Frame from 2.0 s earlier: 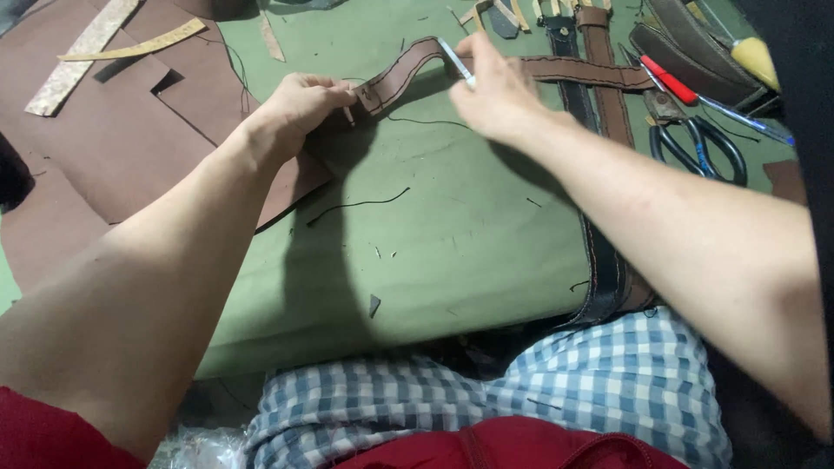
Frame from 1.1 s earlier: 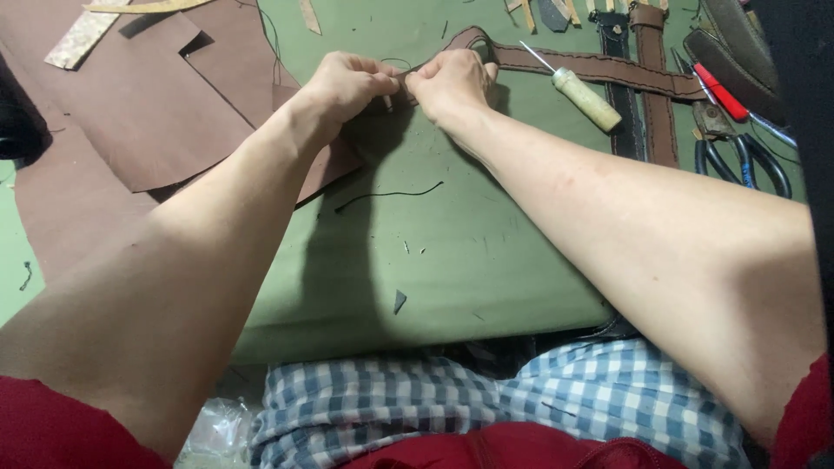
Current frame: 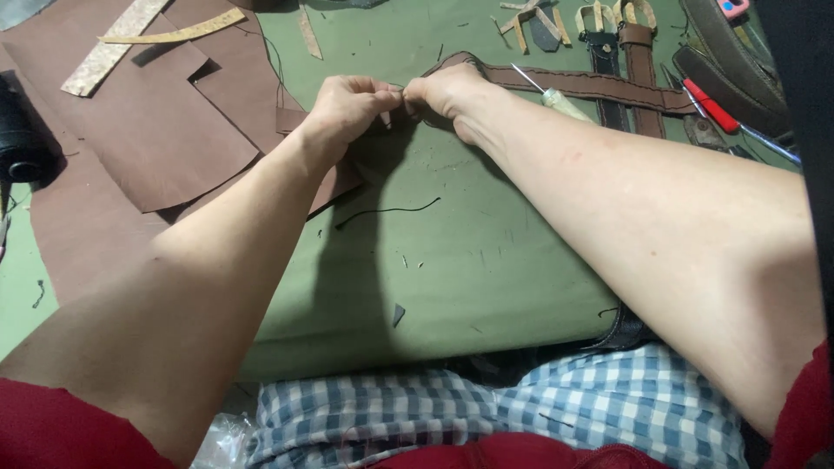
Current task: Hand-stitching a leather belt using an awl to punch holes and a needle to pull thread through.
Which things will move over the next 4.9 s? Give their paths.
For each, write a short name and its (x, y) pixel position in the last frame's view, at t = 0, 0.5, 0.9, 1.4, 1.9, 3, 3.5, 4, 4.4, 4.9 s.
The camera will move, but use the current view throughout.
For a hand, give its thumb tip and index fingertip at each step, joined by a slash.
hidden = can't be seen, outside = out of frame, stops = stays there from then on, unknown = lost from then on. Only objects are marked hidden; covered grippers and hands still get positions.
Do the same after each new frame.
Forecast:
black stitching thread with needle: (401, 90) (400, 93) (400, 94) (400, 94) (401, 93) (400, 90) (384, 80) (391, 82) (385, 80) (352, 60)
left hand: (398, 97)/(400, 104) (397, 98)/(399, 100) (396, 98)/(399, 101) (398, 98)/(399, 99) (395, 101)/(399, 100) (396, 94)/(400, 99) (359, 78)/(363, 72) (357, 65)/(369, 49) (356, 63)/(349, 73) (365, 15)/(375, 29)
right hand: (408, 108)/(417, 107) (402, 95)/(427, 95) (398, 97)/(422, 97) (399, 100)/(427, 95) (405, 104)/(428, 95) (404, 95)/(421, 94) (420, 83)/(436, 86) (421, 82)/(425, 87) stops

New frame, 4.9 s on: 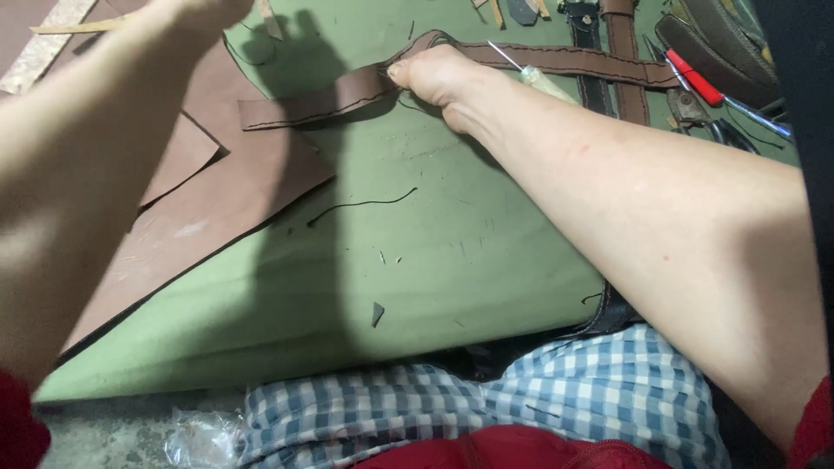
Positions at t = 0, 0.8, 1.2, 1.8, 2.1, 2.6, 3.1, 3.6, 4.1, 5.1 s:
black stitching thread with needle: (313, 44) (381, 68) (380, 64) (378, 62) (376, 67) (384, 85) (382, 74) (381, 69) (374, 69) (375, 75)
left hand: outside/(336, 9) (366, 76)/(363, 69) (357, 83)/(369, 72) (351, 87)/(379, 75) (371, 52)/(377, 86) (357, 75)/(371, 81) (360, 74)/(373, 81) (368, 70)/(372, 75) (368, 75)/(373, 73) (376, 82)/(373, 86)
right hand: (389, 71)/(391, 70) (385, 62)/(392, 68) (384, 68)/(388, 70) (382, 58)/(395, 67) (368, 71)/(383, 76) (395, 112)/(399, 104) (398, 76)/(388, 83) (396, 66)/(397, 67) (382, 74)/(400, 82) (379, 72)/(384, 81)

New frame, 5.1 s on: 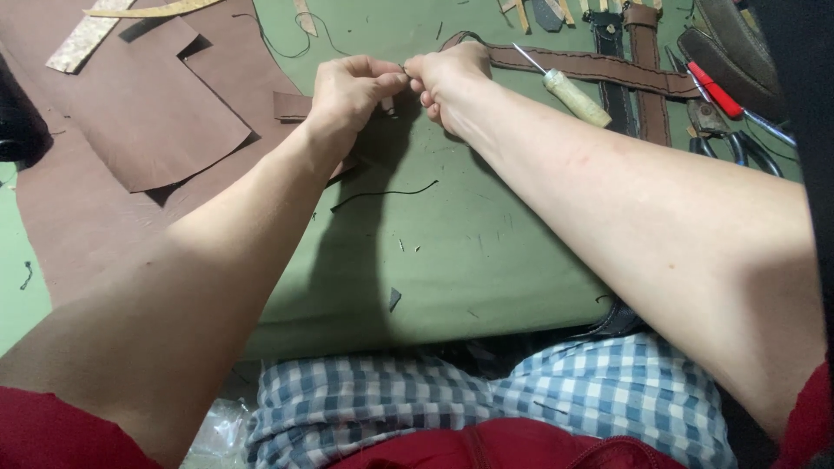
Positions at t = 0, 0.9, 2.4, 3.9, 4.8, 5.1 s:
brown stitched leather strap: (474, 39) (477, 39) (474, 40) (513, 60) (490, 58) (433, 73)
black stitching thread with needle: (405, 70) (408, 68) (403, 74) (409, 65) (482, 121) (482, 121)
left hand: (405, 78)/(402, 81) (414, 76)/(401, 79) (394, 76)/(400, 84) (396, 82)/(397, 59) (397, 86)/(391, 94) (398, 77)/(398, 81)
right hand: (410, 68)/(414, 76) (420, 69)/(415, 73) (417, 73)/(410, 85) (421, 53)/(411, 53) (728, 75)/(689, 64) (450, 49)/(417, 27)

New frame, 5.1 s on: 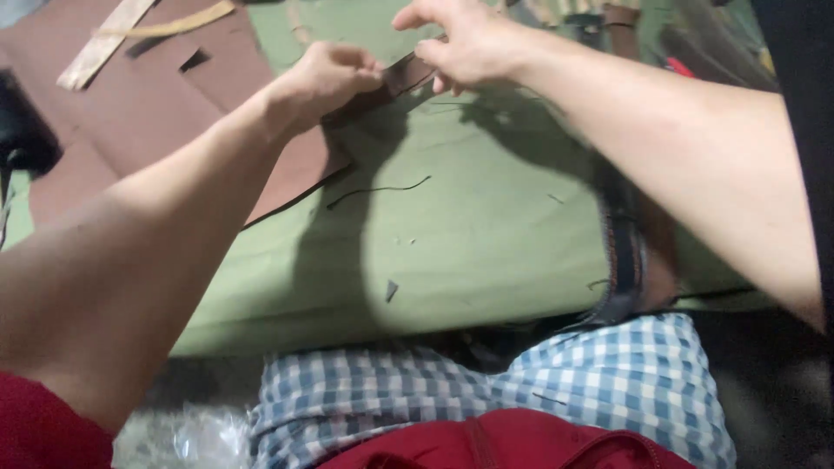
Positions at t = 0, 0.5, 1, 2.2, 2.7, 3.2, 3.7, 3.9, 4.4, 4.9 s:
brown stitched leather strap: (414, 72) (471, 49) (477, 51) (476, 49) (478, 46) (476, 46) (474, 49) (483, 45) (462, 51) (460, 52)
black stitching thread with needle: (424, 100) (372, 73) (393, 62) (342, 76) (384, 74) (381, 76) (377, 78) (381, 80) (393, 110) (512, 137)
left hand: (382, 77)/(383, 81) (343, 77)/(342, 91) (355, 66)/(384, 70) (290, 76)/(282, 80) (384, 90)/(341, 93) (345, 93)/(343, 91) (339, 99)/(339, 102) (347, 93)/(348, 94) (366, 85)/(366, 87) (366, 91)/(365, 89)
right hand: (428, 47)/(396, 29) (401, 72)/(401, 78) (401, 69)/(405, 76) (400, 72)/(407, 77) (399, 71)/(406, 75) (400, 73)/(404, 78) (398, 75)/(402, 79) (403, 70)/(405, 66) (406, 120)/(417, 116) (421, 120)/(424, 126)

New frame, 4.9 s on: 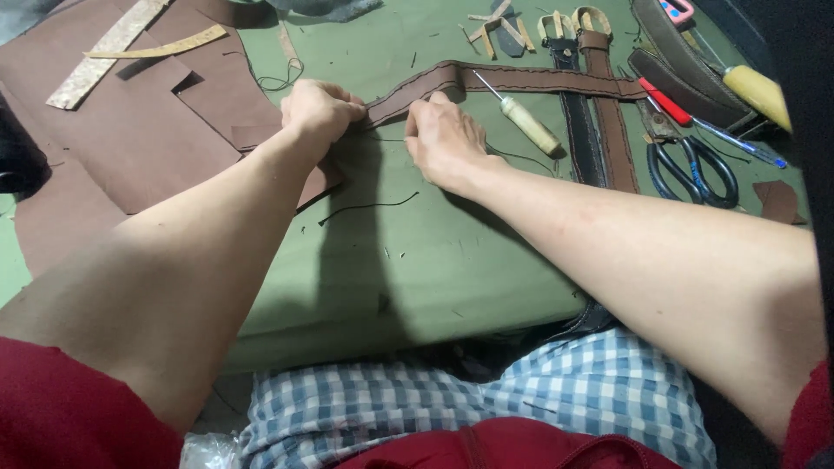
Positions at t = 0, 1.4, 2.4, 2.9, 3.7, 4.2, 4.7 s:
brown stitched leather strap: (451, 74) (428, 82) (451, 77) stops
awl with pale wooden handle: (521, 117) (521, 117) (521, 117) (521, 117) (522, 110) (526, 138) (541, 136)
black stitching thread with needle: (502, 154) (463, 172) (337, 109) (320, 104) (453, 169) stops
left hand: (362, 110)/(360, 108) (353, 106)/(354, 109) (304, 117)/(301, 114) (246, 95)/(246, 93) (353, 116)/(352, 119) (350, 107)/(345, 106) (342, 104)/(343, 105)
right hand: (415, 138)/(418, 143) (452, 68)/(441, 67) (384, 111)/(382, 104) (385, 111)/(382, 104) (527, 128)/(536, 117) (521, 138)/(535, 114) (547, 56)/(546, 57)

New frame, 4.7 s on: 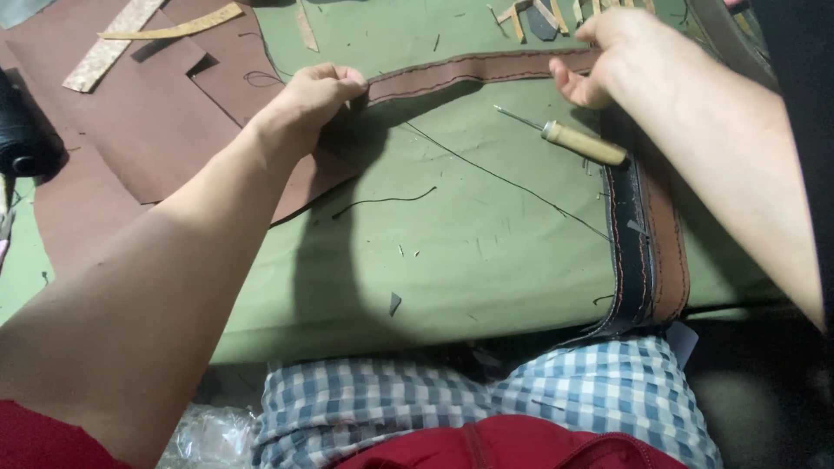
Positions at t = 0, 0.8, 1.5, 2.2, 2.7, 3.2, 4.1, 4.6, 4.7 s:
brown stitched leather strap: (472, 66) (467, 62) (604, 80) (578, 71) (602, 63) (593, 70) (555, 100) (572, 142) (572, 142)
black stitching thread with needle: (476, 165) (476, 165) (476, 165) (439, 123) (465, 150) (450, 141) (514, 109) (445, 46) (422, 66)
left hand: (360, 92)/(361, 92) (365, 95)/(365, 95) (409, 104)/(401, 101) (226, 44)/(244, 27) (433, 94)/(440, 96) (427, 107)/(436, 104) (419, 92)/(440, 88) (412, 41)/(421, 45) (386, 38)/(388, 37)
right hand: (583, 41)/(581, 42) (578, 46)/(567, 52) (541, 23)/(520, 19) (471, 106)/(478, 90) (485, 98)/(480, 85) (448, 160)/(479, 147) (563, 84)/(549, 77) (541, 15)/(519, 27) (534, 119)/(535, 109)

